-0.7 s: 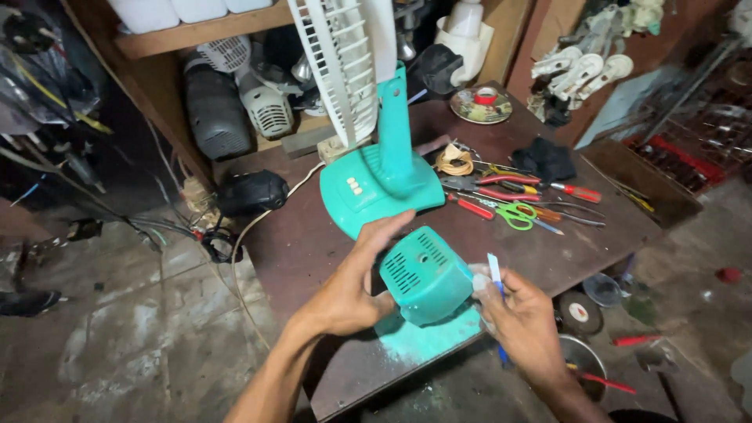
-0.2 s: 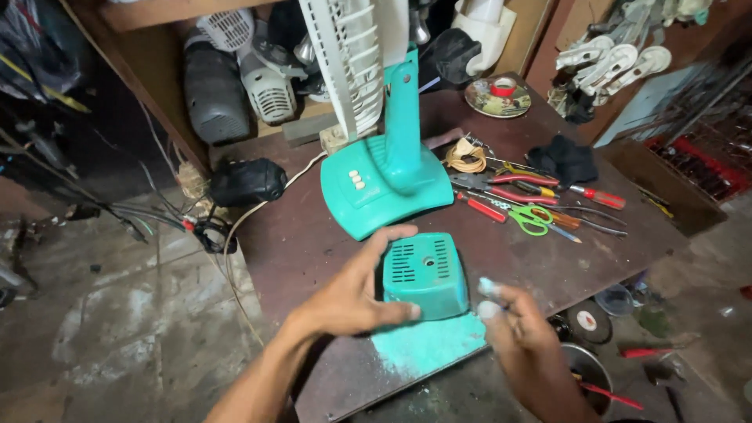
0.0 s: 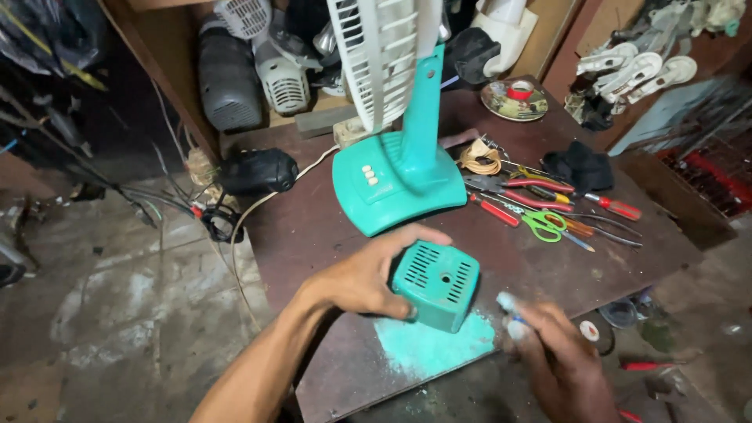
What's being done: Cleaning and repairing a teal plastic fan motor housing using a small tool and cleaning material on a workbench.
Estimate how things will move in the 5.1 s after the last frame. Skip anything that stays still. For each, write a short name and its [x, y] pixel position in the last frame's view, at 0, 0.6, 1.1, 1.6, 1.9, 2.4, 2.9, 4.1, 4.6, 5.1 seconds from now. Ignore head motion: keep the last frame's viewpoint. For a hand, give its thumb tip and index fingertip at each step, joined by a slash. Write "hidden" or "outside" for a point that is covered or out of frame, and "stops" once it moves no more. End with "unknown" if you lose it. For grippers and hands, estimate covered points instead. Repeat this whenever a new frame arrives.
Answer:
small blade with blue handle: [515, 317] [479, 321] [477, 317] [472, 320] [474, 320] [471, 322] [472, 323] [469, 328] [471, 327] [483, 323]
left hand: [410, 313]/[447, 244] [436, 268]/[464, 248] [437, 267]/[465, 247] [438, 267]/[466, 247] [437, 267]/[465, 247] [436, 268]/[465, 247] [436, 269]/[465, 248] [437, 268]/[465, 248] [437, 268]/[464, 247] [444, 275]/[466, 249]
right hand: [520, 331]/[504, 299] [498, 338]/[487, 328] [501, 338]/[485, 320] [487, 341]/[483, 326] [487, 332]/[489, 330] [483, 333]/[486, 332] [484, 332]/[486, 332] [476, 337]/[480, 332] [484, 349]/[477, 337] [477, 343]/[476, 334]

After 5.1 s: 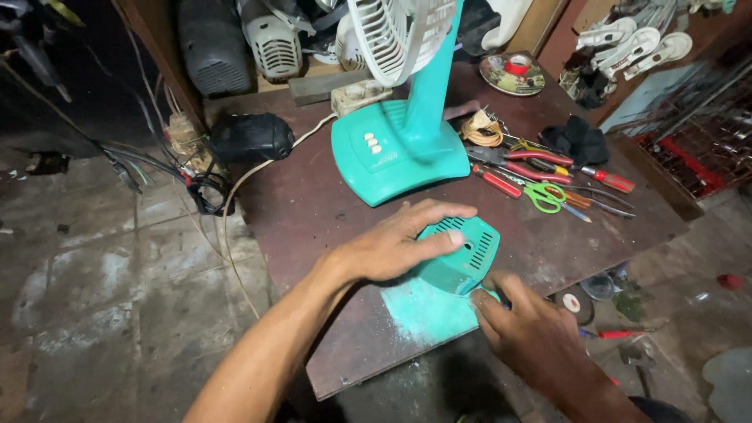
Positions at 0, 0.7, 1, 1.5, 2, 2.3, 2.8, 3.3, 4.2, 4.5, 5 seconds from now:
small blade with blue handle: [486, 291] [482, 294] [487, 275] [478, 290] [482, 287] [484, 278] [504, 288] [491, 281] [497, 288] [493, 289] [490, 291]
left hand: [459, 239]/[476, 216] [473, 243]/[481, 211] [473, 239]/[481, 210] [475, 231]/[481, 206] [475, 228]/[482, 205] [474, 228]/[482, 205] [470, 248]/[479, 215] stops
right hand: [481, 311]/[480, 303] [493, 297]/[493, 294] [502, 281]/[499, 277] [481, 303]/[484, 300] [488, 288]/[493, 291] [496, 279]/[492, 278] [523, 298]/[520, 297] [505, 293]/[498, 287] [515, 296]/[505, 291] [512, 304]/[493, 295] [507, 296]/[495, 302]

